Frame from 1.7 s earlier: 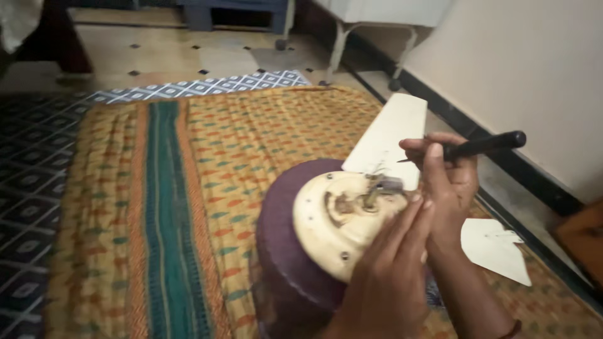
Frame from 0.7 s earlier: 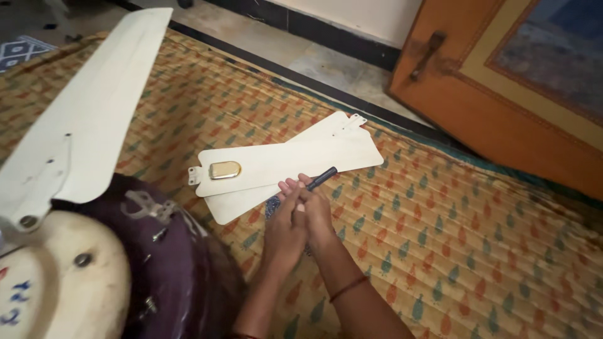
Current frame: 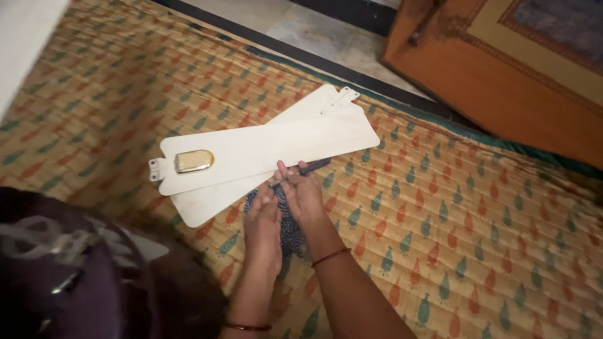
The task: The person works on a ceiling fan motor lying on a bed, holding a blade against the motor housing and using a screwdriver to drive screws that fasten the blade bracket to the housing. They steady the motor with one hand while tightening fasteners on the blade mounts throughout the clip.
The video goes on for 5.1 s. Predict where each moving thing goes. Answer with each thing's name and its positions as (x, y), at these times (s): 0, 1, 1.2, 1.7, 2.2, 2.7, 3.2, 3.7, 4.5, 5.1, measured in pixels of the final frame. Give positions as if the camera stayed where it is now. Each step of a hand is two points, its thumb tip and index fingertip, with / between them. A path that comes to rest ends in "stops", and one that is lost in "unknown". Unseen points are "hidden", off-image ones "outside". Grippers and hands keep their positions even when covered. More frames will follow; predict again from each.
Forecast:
black-handled screwdriver: (312, 167) (336, 142) (356, 145) (403, 135) (454, 91) outside outside outside outside outside
white fan blade with gold ornament: (269, 149) (296, 132) (316, 136) (350, 123) (369, 42) outside hidden outside outside outside
left hand: (270, 199)/(266, 186) (278, 177)/(272, 176) (278, 182)/(274, 179) (275, 162)/(268, 166) (295, 60)/(289, 59) outside unknown
right hand: (285, 164)/(296, 150) (329, 141)/(332, 135) (350, 152)/(353, 144) (396, 141)/(398, 129) (426, 84)/(446, 71) outside outside outside outside outside

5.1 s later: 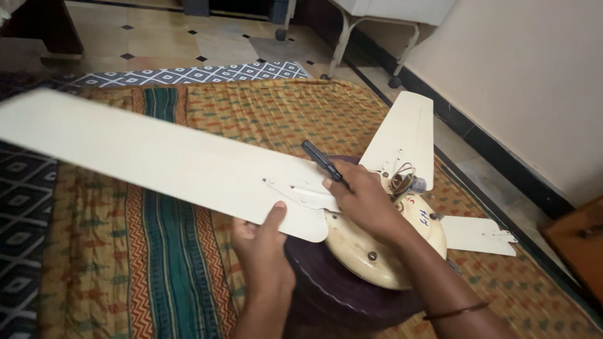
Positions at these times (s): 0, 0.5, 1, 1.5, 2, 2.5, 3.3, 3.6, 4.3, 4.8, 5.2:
black-handled screwdriver: (330, 169) (334, 161) (404, 212) (399, 197) (385, 183) (321, 178) (330, 183) (333, 168) (473, 168) (440, 213) (443, 213)
white fan blade with gold ornament: (170, 160) (211, 196) (197, 178) (201, 161) (182, 152) (173, 192) (161, 166) (157, 166) (168, 167) (190, 174) (194, 173)
cream fan motor with attached blade: (388, 240) (388, 240) (372, 221) (367, 208) (368, 202) (368, 195) (366, 199) (362, 202) (362, 211) stops
left hand: (281, 206)/(259, 189) (297, 207)/(272, 194) (301, 194)/(269, 181) (306, 192)/(277, 179) (301, 192)/(271, 189) (280, 198)/(251, 192) (305, 191)/(270, 184) (304, 190)/(266, 185) (298, 187)/(258, 183) (294, 190)/(250, 185) (291, 189)/(252, 185)
right hand: (326, 181)/(322, 167) (331, 174)/(332, 166) (399, 219)/(396, 201) (399, 207)/(390, 188) (387, 195)/(381, 172) (331, 185)/(315, 169) (332, 189)/(316, 168) (345, 183)/(333, 147) (454, 176)/(452, 175) (429, 224)/(434, 233) (432, 222)/(437, 228)

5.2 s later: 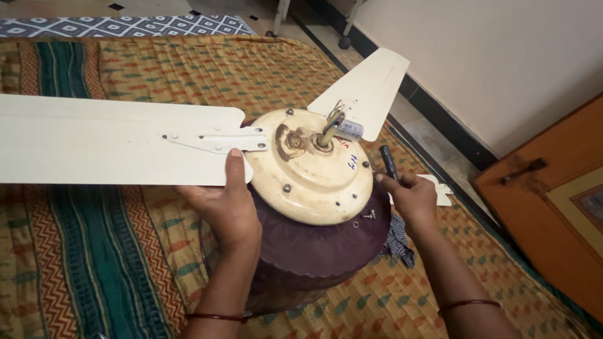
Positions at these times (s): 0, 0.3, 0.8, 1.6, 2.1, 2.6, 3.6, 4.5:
black-handled screwdriver: (391, 169) (382, 172) (403, 163) (269, 123) (269, 129) (269, 130) (265, 139) (269, 123)
white fan blade with gold ornament: (108, 142) (100, 141) (77, 136) (40, 135) (37, 130) (27, 132) (13, 134) (25, 135)
left hand: (234, 155)/(189, 152) (234, 154)/(189, 152) (234, 152)/(190, 150) (246, 158)/(210, 154) (243, 157)/(208, 155) (242, 159)/(204, 157) (239, 162)/(206, 159) (246, 155)/(216, 155)
right hand: (381, 180)/(386, 185) (377, 185)/(392, 195) (399, 179)/(405, 174) (274, 140)/(280, 143) (273, 148)/(278, 149) (278, 149)/(282, 140) (270, 156)/(273, 148) (266, 141)/(276, 150)

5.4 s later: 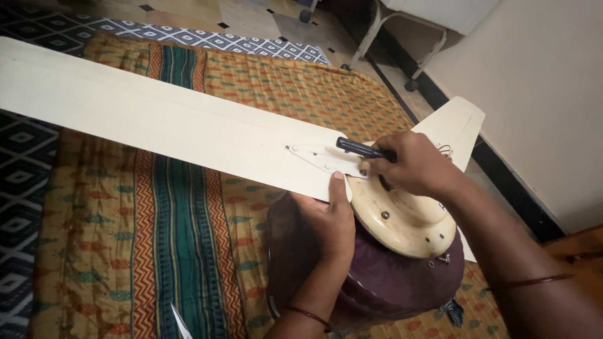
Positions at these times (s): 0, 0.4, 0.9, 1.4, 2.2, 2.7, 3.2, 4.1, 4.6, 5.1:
right hand: (369, 165)/(376, 159) (362, 167)/(380, 165) (361, 171)/(369, 166) (372, 170)/(369, 161) (359, 169)/(366, 160) (365, 172)/(369, 165) (365, 171)/(368, 165) (366, 166)/(365, 155) (363, 168)/(362, 156) (369, 169)/(366, 143)

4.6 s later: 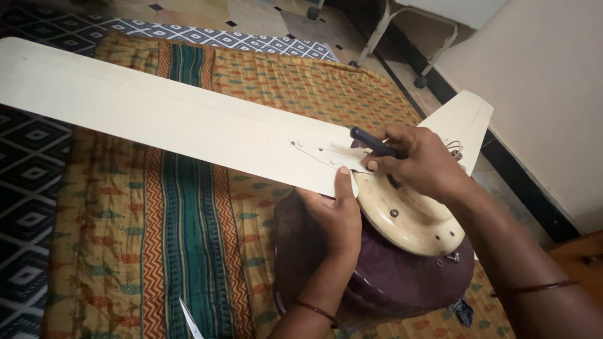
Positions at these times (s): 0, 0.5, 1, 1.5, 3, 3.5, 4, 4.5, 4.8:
black-handled screwdriver: (379, 147) (380, 148) (380, 153) (394, 153) (396, 153) (389, 153) (381, 158) (385, 152) (383, 157)
right hand: (369, 165)/(368, 153) (375, 166)/(373, 139) (381, 168)/(378, 144) (379, 168)/(388, 158) (382, 170)/(372, 159) (386, 168)/(382, 162) (373, 169)/(376, 160) (385, 165)/(387, 155) (387, 172)/(390, 163)

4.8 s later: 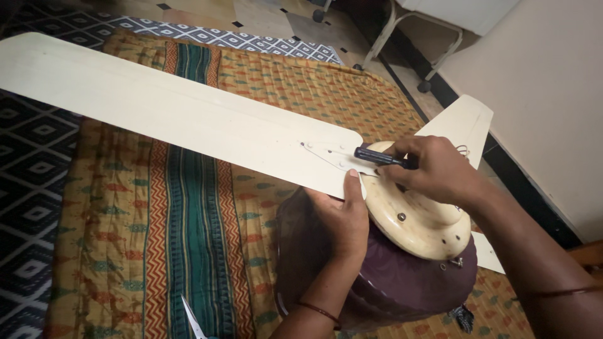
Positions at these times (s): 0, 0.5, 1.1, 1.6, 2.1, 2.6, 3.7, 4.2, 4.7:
black-handled screwdriver: (384, 159) (385, 156) (383, 154) (378, 156) (434, 106) (416, 120) (417, 122) (423, 132) (424, 132)
right hand: (389, 173)/(391, 165) (376, 170)/(390, 167) (384, 169)/(390, 162) (379, 171)/(389, 161) (427, 111)/(422, 99) (414, 121)/(408, 109) (394, 131)/(405, 115) (405, 131)/(397, 139) (392, 136)/(398, 139)

